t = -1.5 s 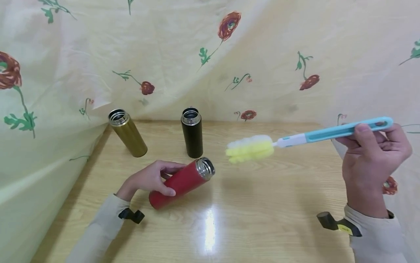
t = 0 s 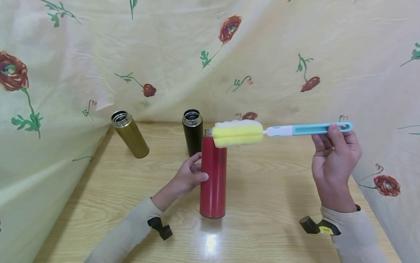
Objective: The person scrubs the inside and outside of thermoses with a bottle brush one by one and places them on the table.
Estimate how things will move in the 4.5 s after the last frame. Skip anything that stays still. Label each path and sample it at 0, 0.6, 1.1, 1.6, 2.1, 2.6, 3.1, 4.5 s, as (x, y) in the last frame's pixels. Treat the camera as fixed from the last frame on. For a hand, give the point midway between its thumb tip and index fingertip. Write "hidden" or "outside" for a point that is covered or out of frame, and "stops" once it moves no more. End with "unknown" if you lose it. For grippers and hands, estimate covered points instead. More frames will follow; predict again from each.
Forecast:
red thermos: (213, 174) (215, 177) (218, 176) (216, 167) (217, 165) (217, 166) (219, 170) (218, 166)
bottle brush with yellow sponge and blue handle: (282, 131) (276, 131) (271, 135) (267, 157) (264, 183) (266, 175) (271, 143) (268, 173)
left hand: (217, 165) (218, 166) (220, 164) (218, 158) stops
right hand: (339, 125) (329, 127) (324, 135) (316, 152) (310, 163) (315, 160) (323, 139) (319, 159)

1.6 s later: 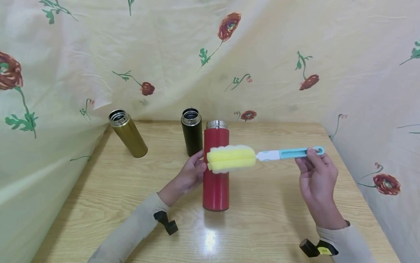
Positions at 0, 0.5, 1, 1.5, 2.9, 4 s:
bottle brush with yellow sponge and blue handle: (266, 156) (263, 182) (265, 174) (270, 142) (268, 172) (269, 172)
right hand: (316, 150) (310, 162) (314, 158) (323, 138) (318, 157) (317, 157)

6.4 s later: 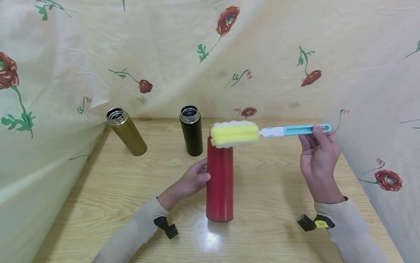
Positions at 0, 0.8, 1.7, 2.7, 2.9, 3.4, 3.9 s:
red thermos: (220, 175) (216, 166) (218, 169) (220, 174) stops
bottle brush with yellow sponge and blue handle: (271, 132) (266, 176) (268, 164) (270, 139) (270, 146) (273, 160) (273, 161)
left hand: (225, 167) (219, 161) (221, 164) (223, 166) (223, 163) (223, 161) (225, 170)
right hand: (322, 128) (313, 161) (318, 152) (322, 131) (322, 139) (324, 153) (323, 153)

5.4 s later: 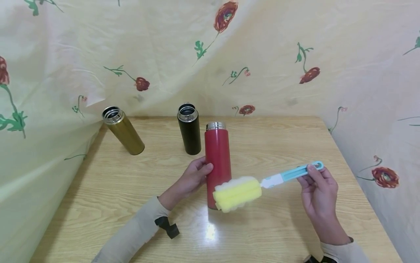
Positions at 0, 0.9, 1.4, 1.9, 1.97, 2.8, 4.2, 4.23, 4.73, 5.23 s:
red thermos: (219, 166) (218, 170) (219, 173) (220, 172) (220, 172) (219, 166) (223, 152) stops
bottle brush with yellow sponge and blue handle: (270, 181) (271, 178) (272, 154) (271, 131) (270, 130) (271, 156) (269, 196) (269, 196) (266, 198) (272, 200)
left hand: (224, 161) (223, 168) (224, 169) (224, 169) (225, 169) (222, 161) (225, 148) stops
right hand: (316, 167) (317, 164) (321, 146) (321, 127) (321, 126) (321, 150) (320, 182) (319, 182) (318, 186) (330, 189)

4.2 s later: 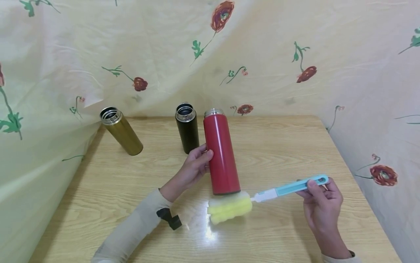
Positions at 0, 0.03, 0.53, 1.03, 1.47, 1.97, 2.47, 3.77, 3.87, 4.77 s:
bottle brush with yellow sponge and blue handle: (267, 195) (267, 195) (264, 197) (270, 199) (265, 196) (272, 198) hidden (284, 194) (284, 194) (269, 192)
right hand: (317, 181) (317, 181) (316, 185) (328, 188) (318, 186) (331, 188) unknown

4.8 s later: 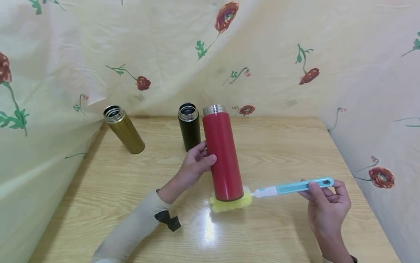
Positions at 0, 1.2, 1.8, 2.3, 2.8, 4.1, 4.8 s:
red thermos: (222, 153) (158, 131) stops
bottle brush with yellow sponge and blue handle: (270, 191) (274, 188) (277, 187) stops
left hand: (223, 148) (163, 133) (161, 128) (163, 128) (163, 128) (163, 145) (186, 141)

